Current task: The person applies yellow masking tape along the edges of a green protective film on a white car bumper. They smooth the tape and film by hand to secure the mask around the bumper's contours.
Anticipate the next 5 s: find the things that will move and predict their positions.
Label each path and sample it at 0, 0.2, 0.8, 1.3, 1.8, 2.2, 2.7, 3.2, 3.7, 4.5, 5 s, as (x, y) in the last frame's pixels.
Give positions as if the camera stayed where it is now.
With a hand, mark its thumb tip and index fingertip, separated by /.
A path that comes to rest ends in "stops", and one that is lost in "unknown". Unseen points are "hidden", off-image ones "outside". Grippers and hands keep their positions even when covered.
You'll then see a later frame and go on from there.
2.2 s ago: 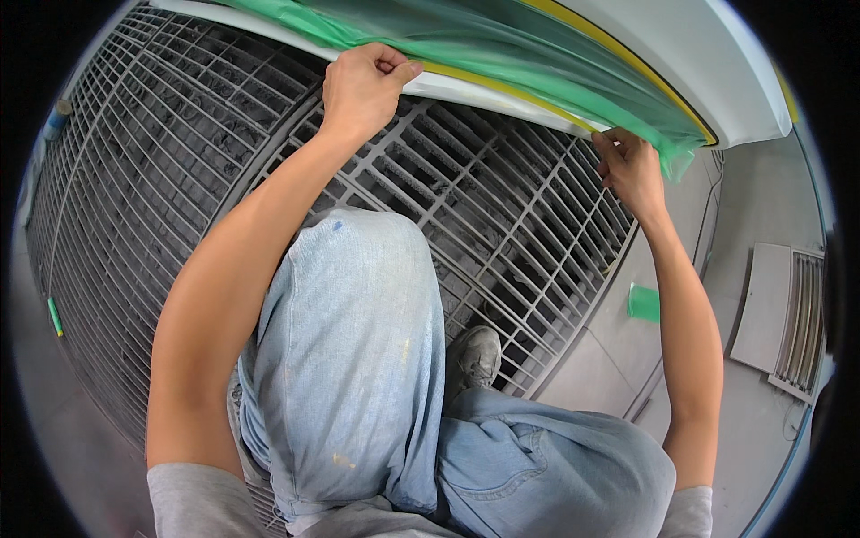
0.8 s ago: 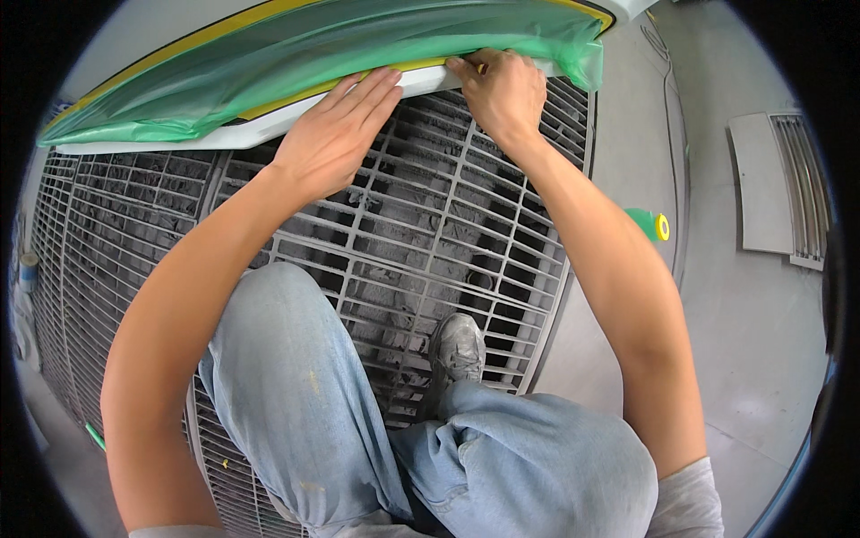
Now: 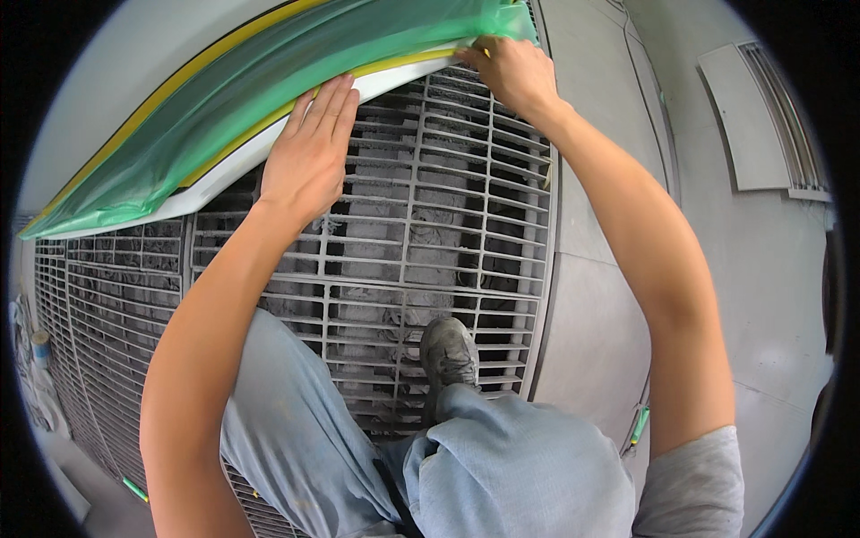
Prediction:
yellow masking tape roll: hidden hidden hidden (529, 46) (513, 51) (501, 56) (485, 63) (487, 80) (475, 66) (446, 65) (465, 83)
left hand: (327, 147)/(353, 90) (331, 151)/(352, 91) (366, 138)/(386, 77) (404, 111)/(432, 52) (436, 100)/(464, 43) (441, 98)/(470, 44) outside/(516, 1) (489, 8)/(489, 8) (489, 4)/(491, 5) (474, 4)/(480, 1) (479, 6)/(477, 6)
right hand: (461, 57)/(475, 56) (451, 47)/(468, 49) (448, 38)/(458, 35) (489, 52)/(486, 38) (470, 32)/(474, 33) (512, 55)/(512, 54) (462, 20)/(459, 20) (474, 31)/(485, 36) (469, 23)/(473, 23) (431, 30)/(445, 23) (447, 38)/(469, 33)

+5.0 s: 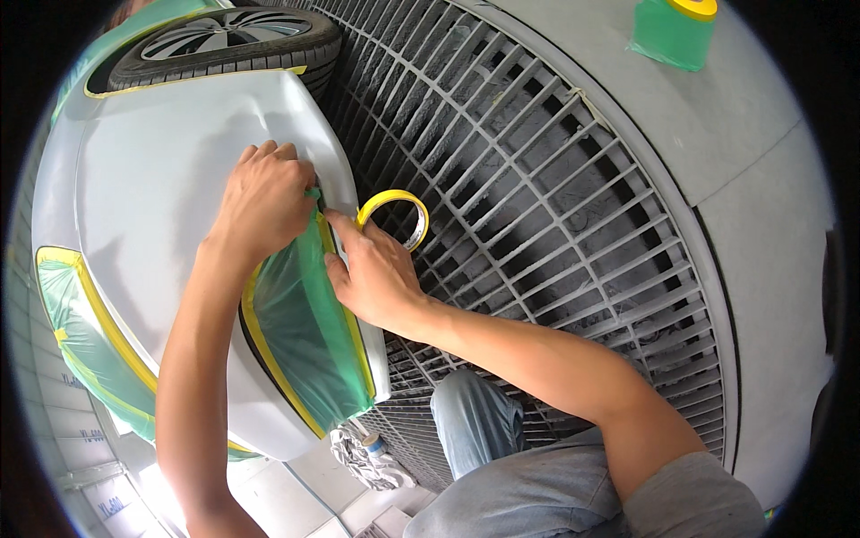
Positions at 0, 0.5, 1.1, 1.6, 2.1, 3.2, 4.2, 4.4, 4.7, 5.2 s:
yellow masking tape roll: (394, 222) (390, 218) (390, 195) (361, 260) (392, 294) (367, 300) (348, 308) (386, 358) (403, 232) (384, 250)
left hand: (298, 198)/(301, 190) (298, 187)/(303, 180) (298, 191)/(292, 180) (330, 220)/(318, 216) (307, 171)/(305, 170) (300, 189)/(290, 153) (327, 234)/(311, 178) (338, 258)/(321, 198) (360, 309)/(340, 252) (356, 268)/(344, 259)
right hand: (333, 258)/(333, 209) (334, 260)/(331, 203) (345, 244)/(344, 176) (355, 267)/(351, 240) (363, 250)/(363, 269) (333, 257)/(339, 281) (339, 262)/(333, 276) (363, 323)/(364, 329) (383, 242)/(379, 191) (387, 269)/(364, 191)

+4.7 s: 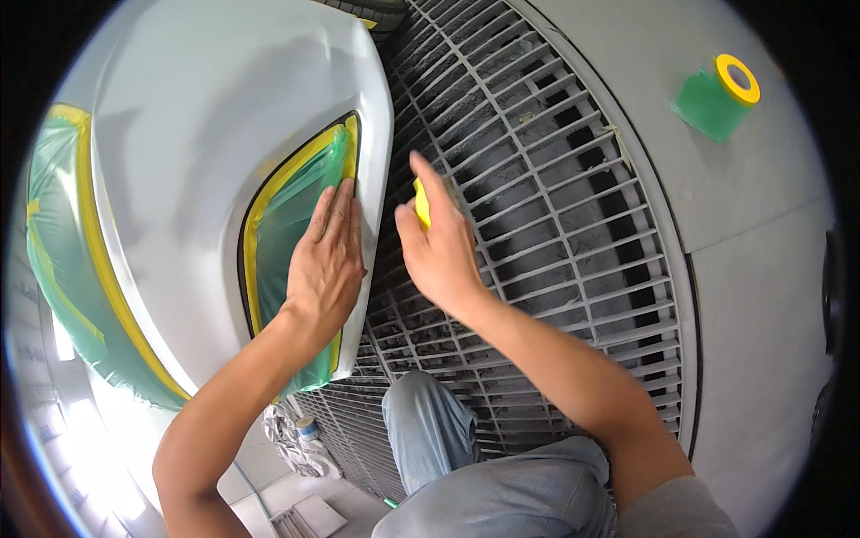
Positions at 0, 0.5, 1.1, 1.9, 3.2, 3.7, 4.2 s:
yellow masking tape roll: (426, 203) (406, 213) (408, 150) (411, 82) (413, 51) (434, 71) (439, 104)
short strip of yellow tape: hidden hidden (377, 196) (337, 139) (342, 134) (346, 130) (342, 142)
left hand: (352, 272)/(351, 207) (378, 220)/(364, 210) (344, 197)/(320, 212) (311, 152)/(307, 148) (383, 209)/(360, 166) (377, 211)/(362, 168) (393, 263)/(375, 231)
right hand: (403, 207)/(415, 157) (403, 233)/(405, 151) (453, 129)/(451, 141) (351, 133)/(360, 126) (363, 116)/(382, 100) (362, 111)/(377, 103) (356, 123)/(367, 117)

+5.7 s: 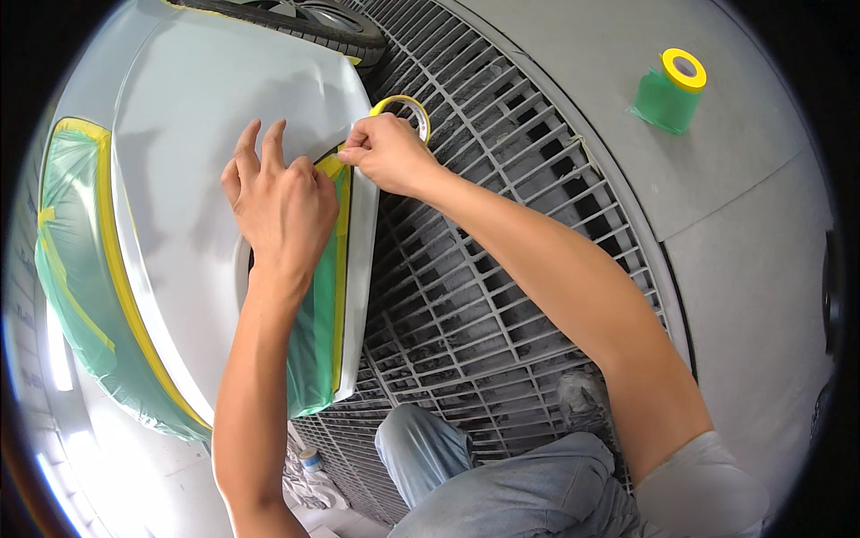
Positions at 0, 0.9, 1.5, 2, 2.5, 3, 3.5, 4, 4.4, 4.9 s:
yellow masking tape roll: (400, 121) (421, 147) (429, 284) (374, 410) (327, 422) (319, 397) (316, 401) (316, 396) (316, 394) (327, 389)
left hand: (306, 173)/(302, 179) (372, 295)/(361, 289) (362, 391)/(352, 385) (309, 411)/(312, 404) (318, 411)/(326, 406) (275, 401)/(280, 396) stops
right hand: (340, 155)/(352, 155) (382, 179)/(355, 145) (413, 329)/(390, 298) (380, 428)/(354, 384) (326, 434)/(321, 408) (294, 402)/(304, 384) (291, 405)/(301, 388) (294, 403)/(302, 385) (295, 402)/(303, 384) (307, 393)/(317, 379)

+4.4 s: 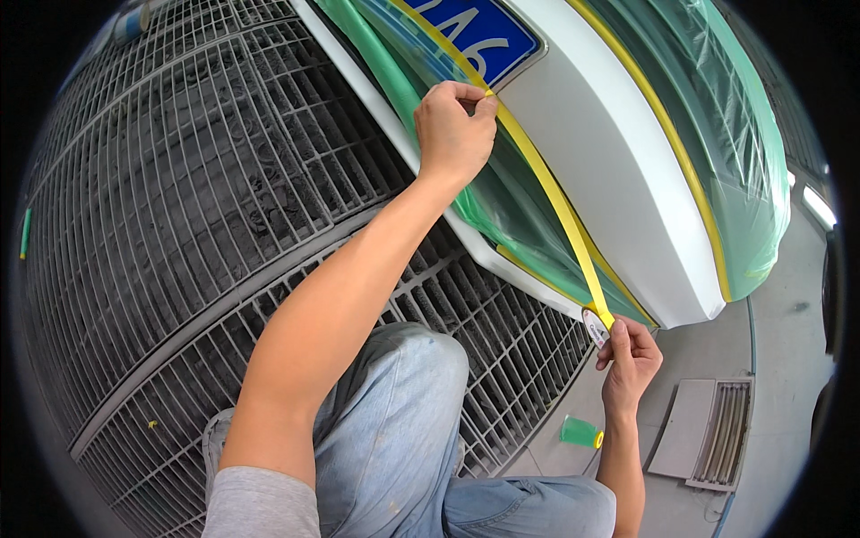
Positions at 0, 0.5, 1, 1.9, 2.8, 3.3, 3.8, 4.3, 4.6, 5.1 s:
yellow masking tape roll: (598, 325) (587, 325) (591, 321) (597, 312) (602, 308) (625, 320) (631, 333) (638, 334) stops
left hand: (491, 100)/(479, 102) (490, 97)/(470, 96) (497, 98)/(476, 102) (513, 129)/(516, 187) (559, 198)/(546, 259) (572, 220)/(551, 269) (575, 226)/(559, 268) (590, 245)/(575, 285) (600, 256)/(582, 292) (612, 271)/(592, 304)
right hand: (618, 322)/(609, 318) (604, 319)/(595, 318) (614, 310)/(603, 314) (621, 304)/(610, 307) (625, 298)/(616, 301) (634, 312)/(631, 315) (635, 325)/(632, 330) (641, 315)/(639, 330) stops

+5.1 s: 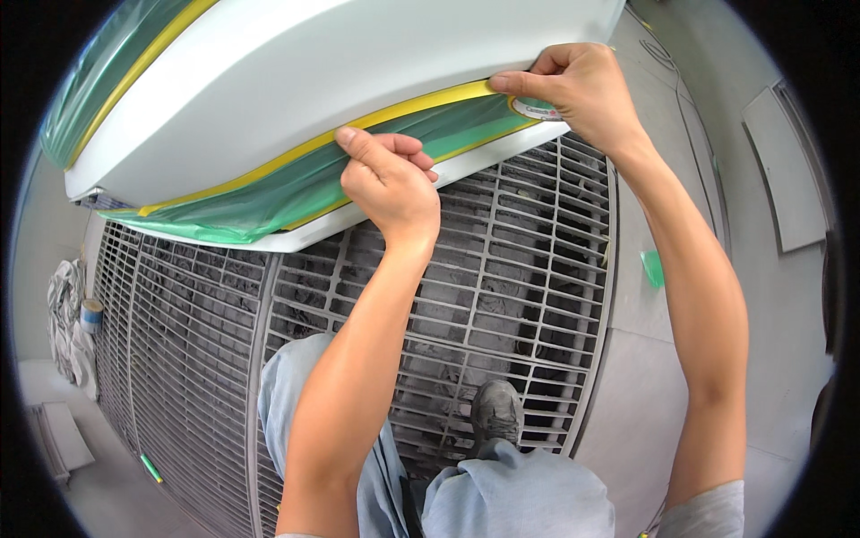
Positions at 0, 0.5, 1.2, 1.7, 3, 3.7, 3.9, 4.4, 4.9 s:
yellow masking tape roll: (536, 105) (530, 103) (593, 99) (587, 95) (584, 107) (567, 108) (567, 110) (586, 120) (571, 138)
left hand: (337, 127)/(417, 157) (435, 93)/(479, 148) (474, 80)/(502, 140) (509, 69)/(522, 131) (545, 64)/(543, 115) (574, 157)/(560, 135) (529, 143)/(552, 102) (504, 142)/(530, 96) (511, 137)/(529, 103)
right hand: (494, 84)/(536, 99) (487, 80)/(530, 98) (572, 84)/(597, 92) (564, 74)/(590, 81) (568, 83)/(586, 96) (547, 76)/(572, 107) (546, 74)/(571, 104) (570, 96)/(585, 117) (555, 103)/(563, 125)

